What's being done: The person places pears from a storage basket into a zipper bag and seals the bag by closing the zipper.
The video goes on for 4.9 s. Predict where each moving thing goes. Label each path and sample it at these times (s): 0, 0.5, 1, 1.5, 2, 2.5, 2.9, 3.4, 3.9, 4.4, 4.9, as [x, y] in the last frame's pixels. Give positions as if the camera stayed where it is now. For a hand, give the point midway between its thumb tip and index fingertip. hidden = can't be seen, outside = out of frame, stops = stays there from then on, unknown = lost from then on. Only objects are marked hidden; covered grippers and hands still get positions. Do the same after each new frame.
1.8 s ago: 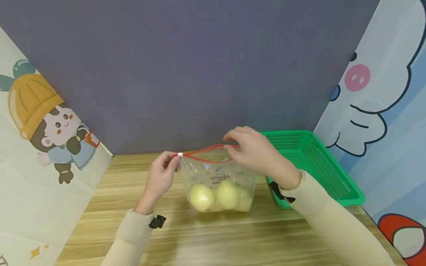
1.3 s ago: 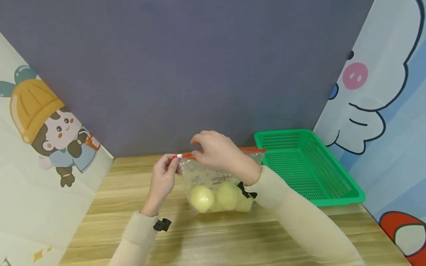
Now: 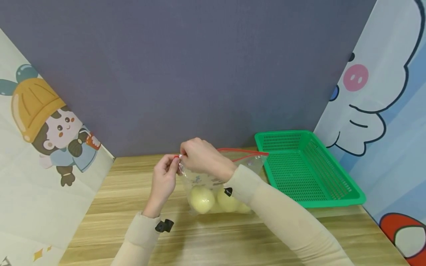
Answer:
right hand: [185, 158] [190, 158] [193, 158] [196, 158] [199, 159] [203, 158] [206, 158] [211, 158] [216, 157] [220, 157] [226, 156]

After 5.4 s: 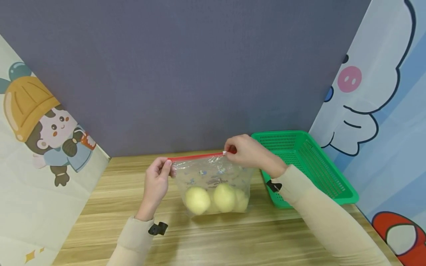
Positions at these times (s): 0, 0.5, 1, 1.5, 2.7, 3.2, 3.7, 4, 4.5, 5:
clear zipper bag of pears with red seal: [214, 183] [214, 183] [214, 183] [214, 183] [215, 182] [214, 182] [216, 180] [215, 171] [215, 154] [217, 167]
right hand: [226, 156] [231, 155] [238, 154] [243, 153] [257, 152] [255, 152] [253, 149] [251, 142] [252, 132] [258, 154]

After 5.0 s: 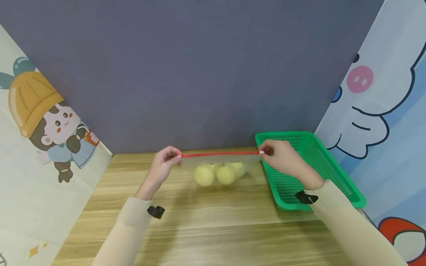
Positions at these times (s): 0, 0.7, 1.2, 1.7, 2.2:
clear zipper bag of pears with red seal: [220, 168] [223, 187] [224, 201] [224, 205] hidden
left hand: [182, 156] [187, 205] [192, 229] [206, 201] unknown
right hand: [262, 155] [268, 207] [257, 227] [241, 206] unknown

